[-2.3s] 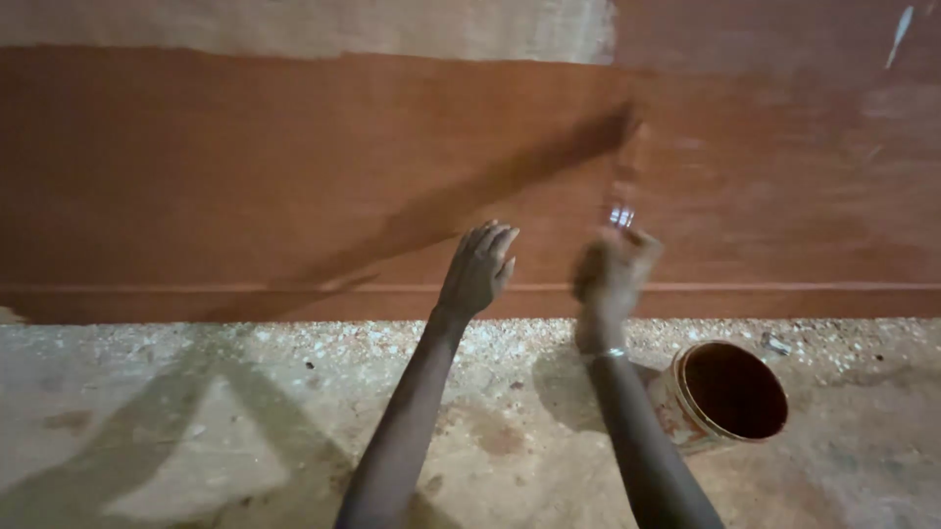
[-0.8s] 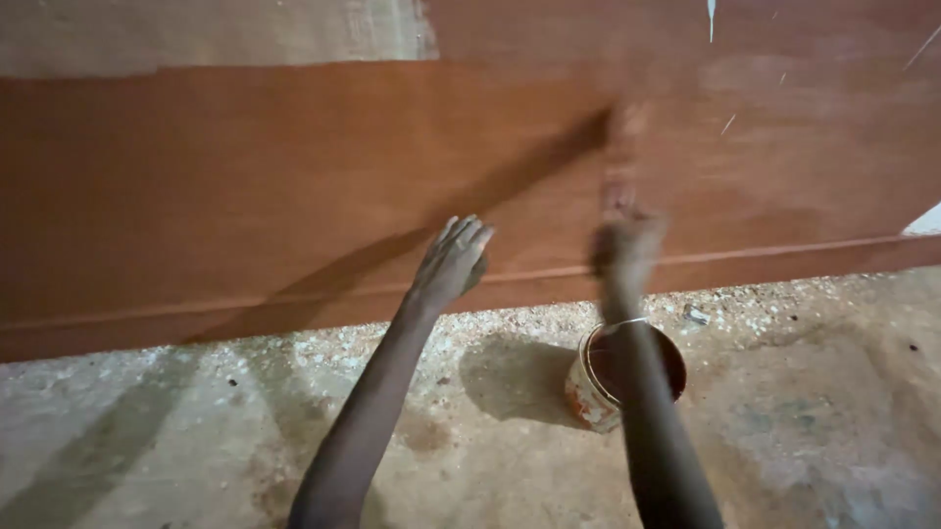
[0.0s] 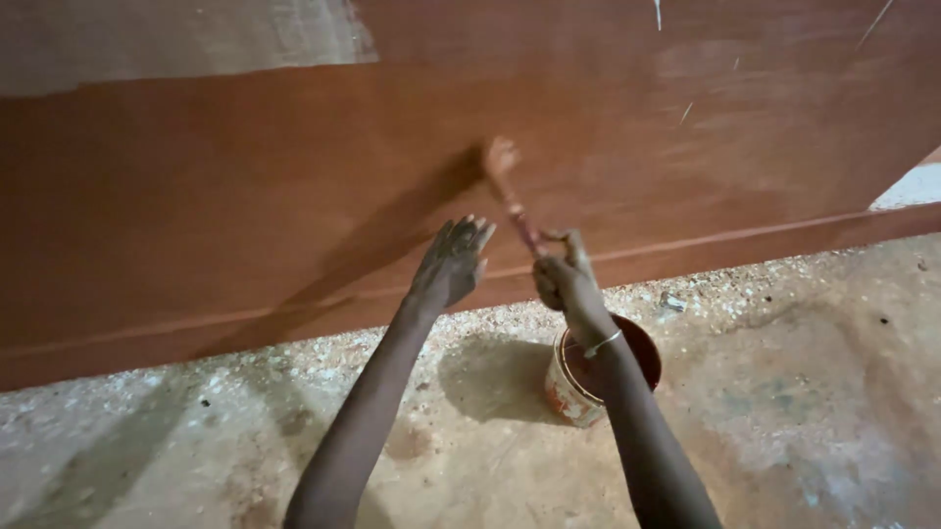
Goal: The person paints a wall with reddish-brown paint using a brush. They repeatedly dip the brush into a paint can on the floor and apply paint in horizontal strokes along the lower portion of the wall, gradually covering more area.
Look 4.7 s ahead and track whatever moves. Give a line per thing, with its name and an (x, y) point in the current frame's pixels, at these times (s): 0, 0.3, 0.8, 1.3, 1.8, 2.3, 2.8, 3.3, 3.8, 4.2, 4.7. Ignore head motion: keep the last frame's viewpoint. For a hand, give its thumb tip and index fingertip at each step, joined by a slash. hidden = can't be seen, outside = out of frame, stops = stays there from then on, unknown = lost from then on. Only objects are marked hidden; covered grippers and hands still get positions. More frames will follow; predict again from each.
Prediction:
paintbrush with red handle: (513, 207) (637, 174) (487, 191) (528, 195) (624, 191) (392, 216) (329, 227) (628, 180) (555, 190) (582, 193) (761, 190)
left hand: (482, 259)/(487, 224) (488, 264)/(493, 225) (492, 267)/(495, 234) (488, 280)/(494, 252) (472, 277)/(476, 251) (423, 273)/(420, 240) (413, 287)/(408, 249) (422, 267)/(417, 235) (449, 275)/(448, 244) (478, 275)/(483, 248) (490, 298)/(494, 271)
right hand: (552, 252)/(554, 236) (658, 212)/(650, 215) (552, 219)/(537, 216) (545, 234)/(546, 250) (595, 227)/(605, 226) (443, 251)/(431, 242) (380, 271)/(380, 244) (611, 215)/(620, 209) (595, 222)/(582, 228) (602, 239)/(593, 225) (740, 220)/(740, 225)

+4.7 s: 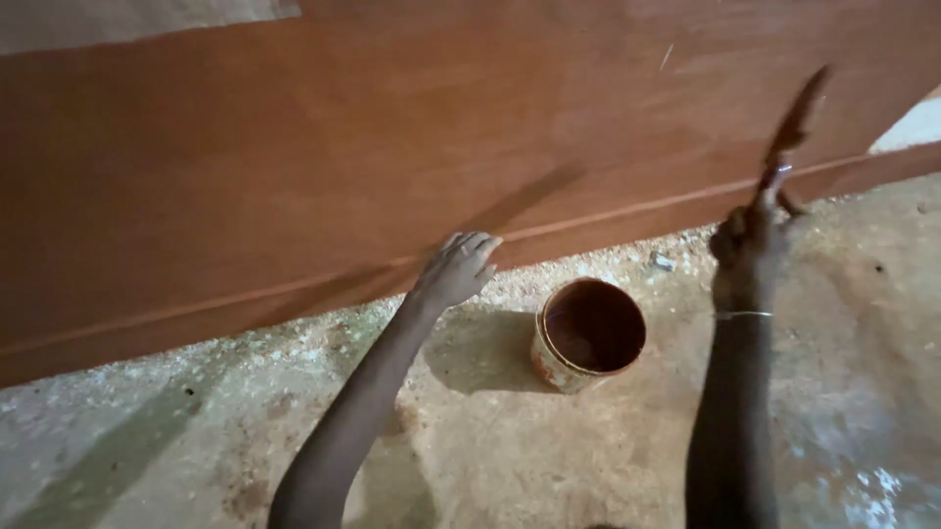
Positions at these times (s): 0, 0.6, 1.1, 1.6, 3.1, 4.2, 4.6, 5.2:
paintbrush with red handle: (784, 148) (630, 281) (607, 294) (609, 302) (716, 262) (699, 264) (658, 303) (716, 301)
left hand: (491, 268)/(494, 239) (498, 317)/(512, 273) (515, 344)/(537, 299) (515, 355)/(544, 305) (514, 359)/(543, 310) (515, 361)/(543, 308) stops
right hand: (759, 181)/(758, 187) (651, 282)/(668, 271) (609, 293)/(618, 280) (608, 299)/(626, 294) (785, 268)/(777, 269) (770, 263)/(756, 254) (713, 303)/(691, 289) (774, 295)/(745, 290)

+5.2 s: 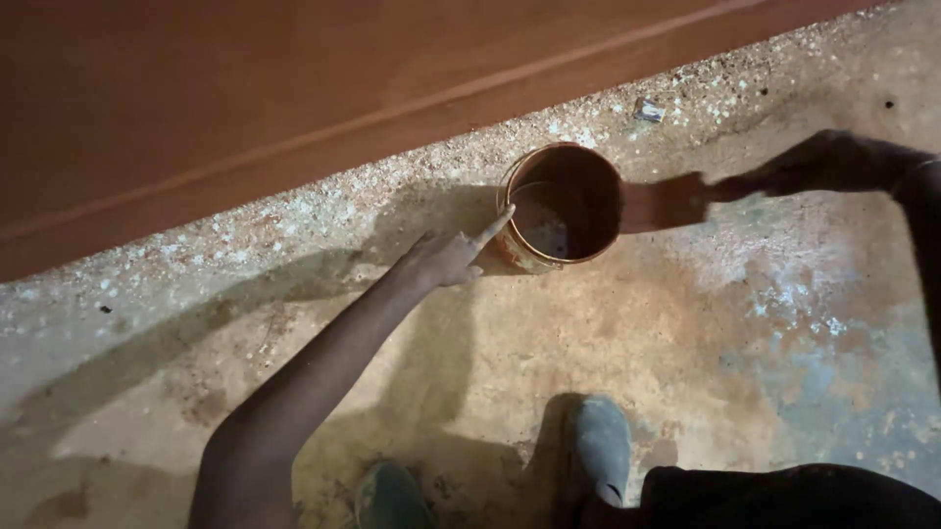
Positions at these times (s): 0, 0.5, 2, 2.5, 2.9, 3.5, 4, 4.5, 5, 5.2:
paintbrush with red handle: (700, 195) (727, 139) (711, 158) (573, 64) (419, 85) (321, 111) (287, 135) (248, 105) (255, 7) outside
left hand: (476, 275)/(506, 208) (476, 276)/(506, 207) (476, 278)/(502, 212) (450, 214)/(457, 192) (264, 205)/(261, 202) outside outside outside outside outside
right hand: (767, 186)/(734, 181) (824, 139)/(807, 145) (796, 155)/(785, 149) (637, 112)/(617, 128) (476, 137)/(457, 157) (354, 183)/(340, 197) (305, 197)/(288, 219) (270, 168)/(259, 198) (269, 78)/(270, 123) (320, 57)/(312, 107)

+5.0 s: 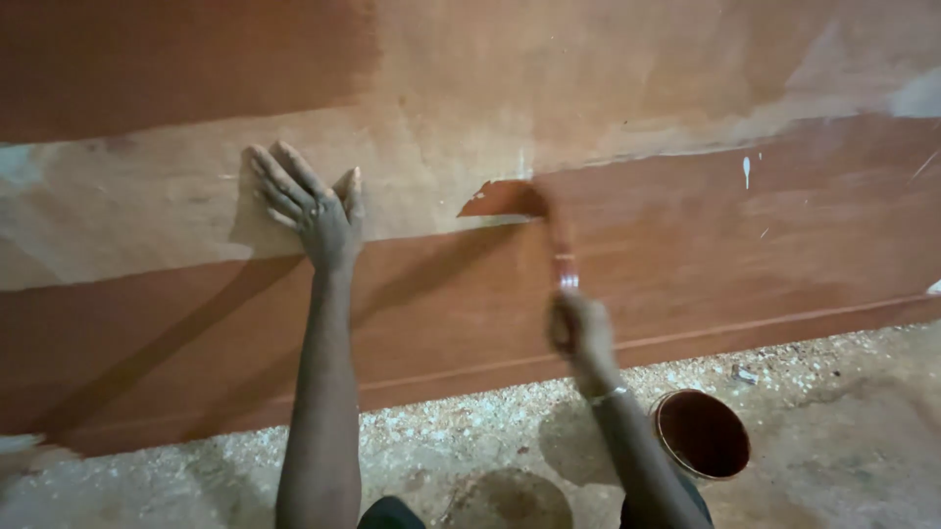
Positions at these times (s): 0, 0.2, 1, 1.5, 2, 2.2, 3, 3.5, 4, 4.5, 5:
paintbrush with red handle: (565, 264) (623, 260) (494, 279) (602, 267) (609, 268) (493, 280) (558, 238) (550, 262) (655, 230) (779, 235) (749, 214)
left hand: (361, 169)/(276, 145) (362, 169)/(280, 145) (361, 167)/(276, 139) (357, 167)/(273, 140) (355, 169)/(270, 143) (356, 170)/(274, 139) (447, 264)/(438, 271) (518, 291)/(511, 284) (545, 299)/(539, 269) (559, 323)/(551, 291) (576, 322)/(572, 290)
right hand: (560, 296)/(557, 320) (595, 289)/(587, 313) (510, 309)/(515, 336) (582, 294)/(572, 325) (590, 291)/(586, 321) (509, 312)/(518, 343) (574, 267)/(586, 295) (590, 284)/(600, 308) (653, 262)/(663, 291) (740, 254)/(735, 280) (747, 242)/(752, 264)

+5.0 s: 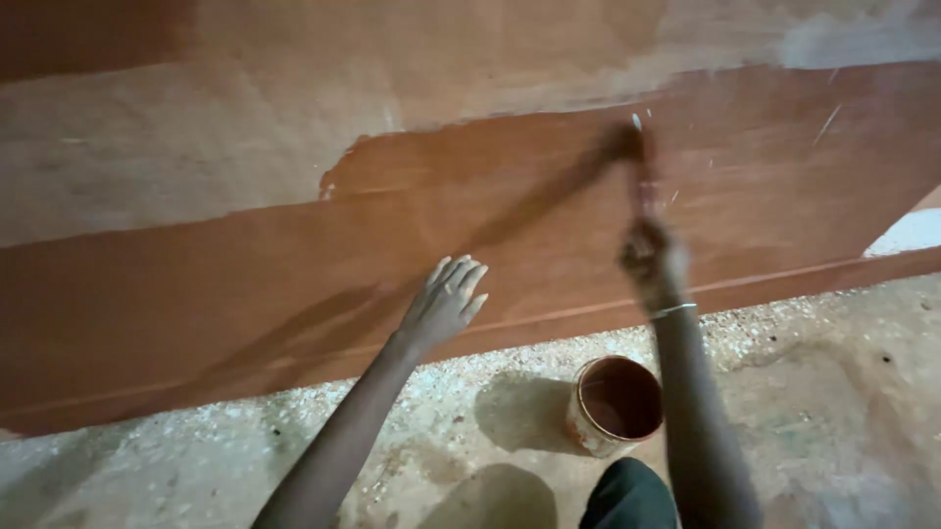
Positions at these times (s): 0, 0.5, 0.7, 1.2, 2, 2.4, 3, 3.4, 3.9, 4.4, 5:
paintbrush with red handle: (645, 188) (582, 214) (726, 170) (587, 220) (704, 192) (628, 187) (491, 230) (726, 171) (679, 194) (486, 239) (455, 252)
left hand: (483, 298)/(481, 267) (530, 280)/(534, 249) (545, 282)/(547, 250) (546, 278)/(547, 252) (536, 279)/(539, 260) (533, 284)/(537, 263) (538, 286)/(541, 265) (530, 273)/(531, 256) (523, 293)/(525, 276) (521, 301)/(522, 284) (524, 313)/(525, 295)
right hand: (644, 217)/(648, 239) (625, 236)/(618, 247) (722, 192)/(703, 209) (633, 247)/(621, 254) (682, 222)/(682, 228) (656, 232)/(657, 220) (547, 264)/(546, 241) (710, 201)/(716, 190) (687, 233)/(695, 223) (531, 284)/(531, 253) (493, 306)/(486, 271)

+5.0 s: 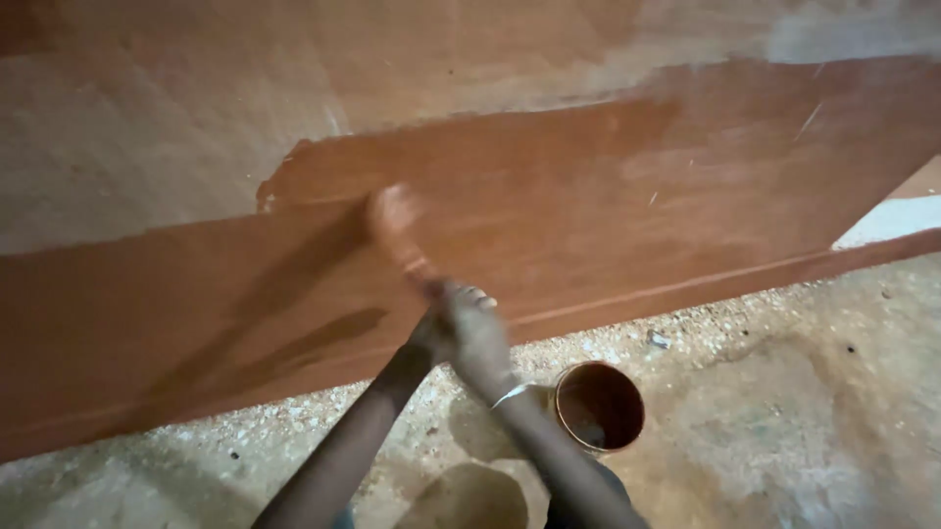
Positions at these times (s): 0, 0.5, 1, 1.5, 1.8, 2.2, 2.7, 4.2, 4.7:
paintbrush with red handle: (415, 262) (633, 191) (487, 213) (374, 291) (803, 261) (687, 307) (659, 338) (796, 216) (826, 203)
left hand: (490, 320)/(491, 301) (478, 316)/(478, 298) (478, 313)/(477, 292) (483, 336)/(486, 313) (518, 345)/(518, 329) (512, 359)/(509, 351) (571, 332)/(578, 316) (678, 247)/(671, 255) (687, 271)/(678, 272)
right hand: (457, 318)/(449, 282) (608, 239)/(623, 228) (509, 267)/(511, 258) (444, 335)/(442, 307) (798, 307)/(810, 300) (756, 357)/(752, 329) (681, 341)/(664, 334) (854, 251)/(833, 237) (845, 249)/(839, 234)

